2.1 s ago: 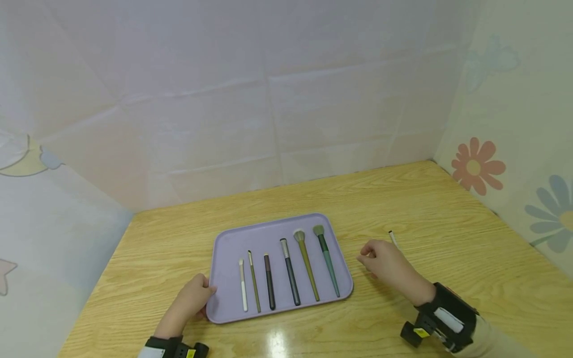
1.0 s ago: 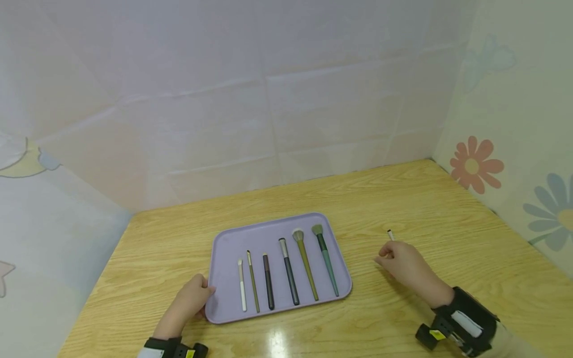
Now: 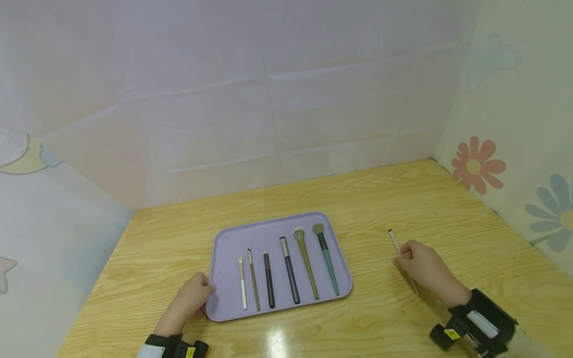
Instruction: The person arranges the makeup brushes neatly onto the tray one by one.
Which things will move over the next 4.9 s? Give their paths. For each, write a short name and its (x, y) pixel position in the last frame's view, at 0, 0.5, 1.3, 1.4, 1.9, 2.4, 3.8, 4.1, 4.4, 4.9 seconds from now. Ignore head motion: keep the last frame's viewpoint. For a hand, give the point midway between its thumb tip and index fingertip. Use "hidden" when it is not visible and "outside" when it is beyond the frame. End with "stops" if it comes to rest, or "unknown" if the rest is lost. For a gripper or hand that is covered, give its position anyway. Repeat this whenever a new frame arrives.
long thin white makeup brush with black tip: (404, 262) (403, 261) (405, 259) (407, 258) (403, 258) (394, 253) (375, 251) (369, 250) (366, 247) (359, 249)
right hand: (405, 257) (409, 259) (412, 259) (413, 259) (409, 255) (403, 245) (381, 246) (375, 246) (371, 246) (364, 247)

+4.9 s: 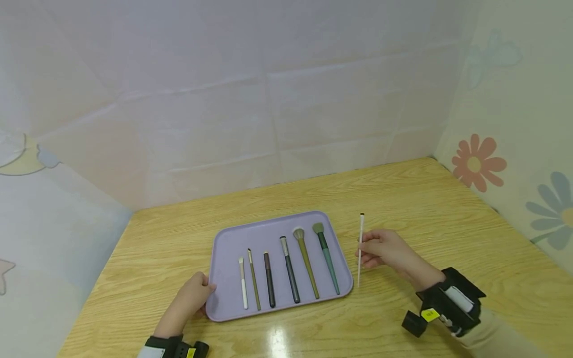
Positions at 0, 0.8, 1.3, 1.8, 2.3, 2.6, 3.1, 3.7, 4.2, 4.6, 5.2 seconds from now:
long thin white makeup brush with black tip: (360, 251) (347, 252) (335, 254) (324, 259) (315, 259) (310, 260) (302, 262) (298, 262) (289, 264) (283, 266) (272, 268)
right hand: (365, 246) (352, 247) (340, 250) (328, 255) (321, 254) (315, 255) (308, 256) (303, 257) (294, 259) (288, 261) (277, 263)

